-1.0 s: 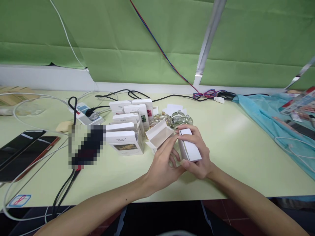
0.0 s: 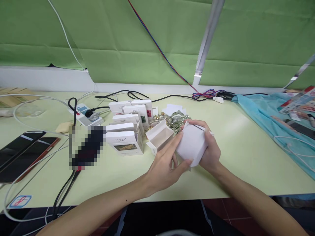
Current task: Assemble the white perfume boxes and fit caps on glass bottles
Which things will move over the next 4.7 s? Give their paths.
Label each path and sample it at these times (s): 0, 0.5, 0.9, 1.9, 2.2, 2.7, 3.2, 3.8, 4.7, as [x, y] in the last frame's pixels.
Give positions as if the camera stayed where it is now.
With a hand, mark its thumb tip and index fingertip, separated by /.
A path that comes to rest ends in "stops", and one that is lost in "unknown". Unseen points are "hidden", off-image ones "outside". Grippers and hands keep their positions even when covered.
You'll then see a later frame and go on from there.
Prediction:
white cardboard box liner: [192, 144] [197, 142] [197, 145] [193, 149] [193, 150] [190, 149] [181, 148] [171, 151] [185, 151]
left hand: [189, 161]/[182, 133] [179, 157]/[188, 140] [188, 162]/[190, 146] [190, 169]/[184, 141] [186, 168]/[184, 142] [194, 171]/[178, 140] [195, 171]/[168, 133] [191, 173]/[163, 132] [195, 172]/[171, 131]
right hand: [206, 130]/[192, 125] [212, 116]/[196, 120] [209, 116]/[192, 122] [209, 119]/[191, 124] [211, 119]/[189, 124] [216, 119]/[191, 122] [218, 132]/[188, 123] [199, 167]/[175, 135] [183, 176]/[172, 141]

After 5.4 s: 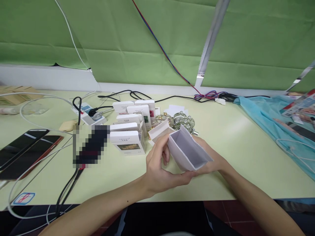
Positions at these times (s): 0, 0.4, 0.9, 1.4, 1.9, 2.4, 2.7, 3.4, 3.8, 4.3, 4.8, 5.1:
white cardboard box liner: [189, 151] [189, 151] [189, 151] [188, 151] [193, 146] [195, 134] [193, 132] [198, 123] [198, 123] [196, 125] [193, 126] [191, 127]
white perfume box with yellow picture: [160, 132] [160, 132] [160, 132] [160, 132] [160, 132] [160, 132] [160, 132] [171, 137] [173, 138] [174, 140] stops
left hand: [195, 170]/[172, 131] [199, 172]/[175, 132] [200, 172]/[177, 131] [198, 173]/[175, 129] [179, 166]/[171, 139] [165, 144]/[169, 141] [166, 137]/[169, 131] [173, 145]/[169, 126] [178, 148]/[171, 129] [181, 151]/[172, 128] [182, 151]/[174, 129] [183, 151]/[176, 129]
right hand: [186, 174]/[175, 144] [194, 179]/[179, 151] [195, 177]/[183, 154] [192, 176]/[180, 151] [197, 170]/[186, 147] [204, 143]/[185, 128] [201, 141]/[183, 128] [200, 130]/[190, 125] [195, 133]/[191, 124] [190, 135]/[190, 125] [186, 139]/[188, 122] [184, 142]/[187, 121]

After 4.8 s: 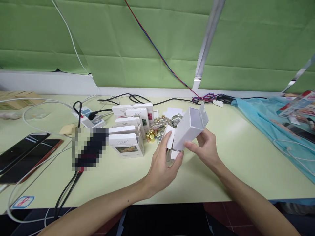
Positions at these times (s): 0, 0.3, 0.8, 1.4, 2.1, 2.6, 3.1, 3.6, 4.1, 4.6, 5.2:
white cardboard box liner: [189, 128] [187, 129] [183, 131] [180, 133] [178, 132] [175, 133] [176, 133] [177, 134] [175, 137] stops
left hand: [180, 153]/[171, 131] [181, 153]/[173, 132] [180, 152]/[174, 132] [179, 152]/[171, 129] [171, 151]/[170, 130] [165, 147]/[169, 128] [171, 150]/[172, 129] [173, 152]/[174, 133] [174, 152]/[179, 134] [172, 149]/[177, 135] [172, 151]/[177, 132]
right hand: [183, 141]/[184, 125] [181, 144]/[184, 124] [177, 147]/[182, 126] [175, 148]/[180, 126] [173, 149]/[177, 128] [171, 151]/[176, 130] [172, 152]/[178, 126] [176, 150]/[191, 118] [176, 148]/[186, 122] [177, 147]/[182, 129] [176, 148]/[184, 130]

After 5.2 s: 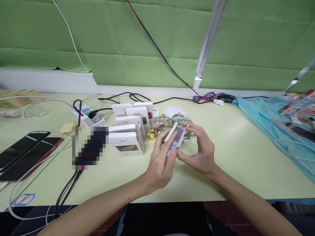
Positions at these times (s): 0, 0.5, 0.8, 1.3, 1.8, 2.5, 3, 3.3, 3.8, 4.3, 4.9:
left hand: [172, 149]/[177, 131] [171, 148]/[175, 129] [172, 148]/[176, 129] [172, 147]/[175, 131] [173, 147]/[175, 131] [173, 147]/[175, 131] [174, 146]/[179, 133] [173, 147]/[177, 133] [173, 146]/[176, 133] [173, 145]/[178, 137] [175, 148]/[179, 143]
right hand: [176, 147]/[184, 129] [177, 146]/[184, 131] [177, 146]/[183, 131] [178, 145]/[183, 133] [177, 144]/[183, 135] [177, 144]/[184, 136] [177, 144]/[183, 137] [177, 145]/[183, 137] [177, 146]/[181, 139] [184, 142]/[181, 143] [197, 134]/[193, 136]

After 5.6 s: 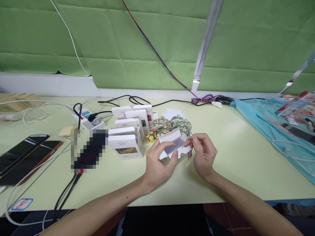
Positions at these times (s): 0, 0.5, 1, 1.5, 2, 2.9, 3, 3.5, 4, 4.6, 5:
white cardboard box liner: [175, 146] [174, 145] [174, 144] [175, 145] [175, 148] [183, 141] [185, 140] [176, 145] hidden hidden hidden
white perfume box with yellow picture: [173, 145] [174, 147] [173, 149] [174, 149] [173, 150] [179, 147] [179, 147] [170, 151] [166, 147] [153, 144] [152, 144]
left hand: [176, 151]/[177, 147] [173, 148]/[171, 138] [164, 148]/[168, 140] [159, 149]/[161, 138] [160, 152]/[162, 140] [162, 159]/[164, 147] [165, 161]/[169, 151] [187, 198]/[192, 196] [191, 200]/[184, 200] [192, 193]/[181, 195] [193, 193]/[182, 194]
right hand: [195, 139]/[190, 142] [194, 131]/[191, 132] [185, 137]/[184, 131] [166, 160]/[182, 129] [162, 165]/[179, 127] [173, 152]/[180, 128] [174, 150]/[181, 128] [168, 157]/[170, 137] [164, 155]/[166, 142] [157, 149]/[157, 136] [156, 150]/[155, 137]

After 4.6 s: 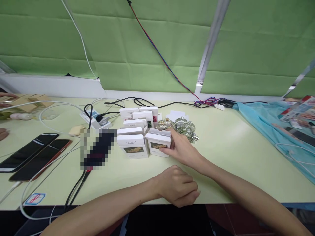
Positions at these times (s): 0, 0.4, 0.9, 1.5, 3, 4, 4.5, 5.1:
flat white perfume box with green picture: hidden hidden hidden hidden [160, 111] [185, 103] [188, 110] [201, 144]
left hand: [197, 192]/[187, 194] [198, 192]/[186, 193] [199, 193]/[187, 194] [199, 193]/[187, 192] [198, 187]/[186, 189] [191, 165]/[181, 173] [190, 164]/[180, 173] [189, 157]/[189, 164]
right hand: [163, 149]/[162, 137] [161, 150]/[160, 137] [161, 153]/[160, 135] [164, 132]/[167, 123] [164, 115]/[163, 115] [201, 110]/[202, 110] [206, 120]/[207, 117] [198, 123]/[197, 123]

